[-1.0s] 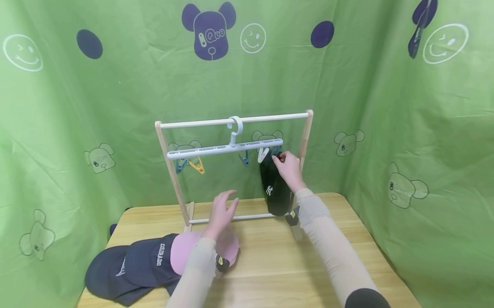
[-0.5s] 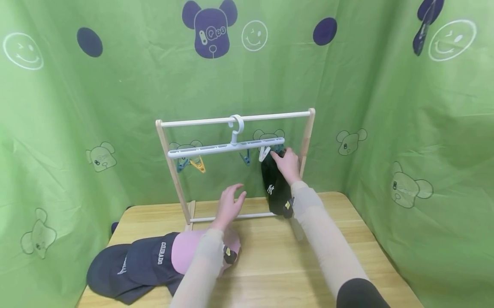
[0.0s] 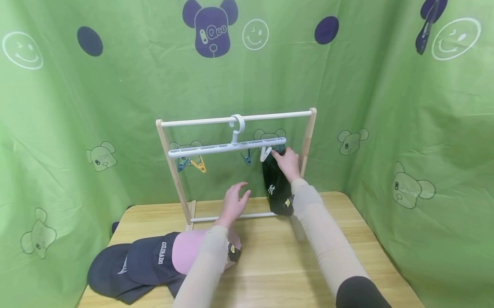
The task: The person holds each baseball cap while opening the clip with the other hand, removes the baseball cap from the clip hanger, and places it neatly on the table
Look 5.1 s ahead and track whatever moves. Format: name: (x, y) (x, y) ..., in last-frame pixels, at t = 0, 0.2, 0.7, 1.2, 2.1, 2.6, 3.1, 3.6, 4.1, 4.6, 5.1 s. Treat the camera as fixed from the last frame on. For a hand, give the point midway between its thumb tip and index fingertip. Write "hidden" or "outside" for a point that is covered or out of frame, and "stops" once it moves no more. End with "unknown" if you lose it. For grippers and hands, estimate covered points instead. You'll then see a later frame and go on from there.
black NY baseball cap: (277, 183) (277, 183) (274, 185) (270, 191) (268, 198) (269, 199) (266, 200) (263, 200) (260, 201) stops
pale blue clip hanger: (232, 147) (232, 147) (228, 146) (224, 148) (217, 151) stops
right hand: (288, 153) (288, 154) (286, 155) (282, 156) (278, 162) stops

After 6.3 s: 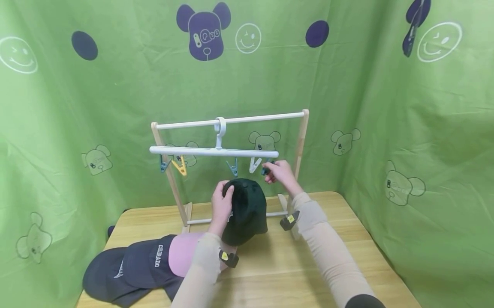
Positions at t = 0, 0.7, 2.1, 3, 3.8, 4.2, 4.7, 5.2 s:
black NY baseball cap: (245, 210) (247, 218) (254, 227) (256, 232) (257, 239) stops
pale blue clip hanger: (217, 152) (222, 152) (225, 150) (230, 147) (233, 147) stops
left hand: (245, 184) (250, 189) (265, 199) (271, 204) (276, 212) stops
right hand: (276, 167) (279, 168) (284, 170) (286, 169) stops

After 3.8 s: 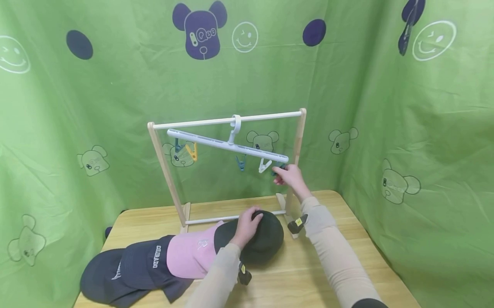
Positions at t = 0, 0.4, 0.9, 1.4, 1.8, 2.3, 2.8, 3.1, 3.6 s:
left hand: (274, 211) (274, 211) (275, 213) (275, 213) (275, 218) (275, 227) (274, 230) stops

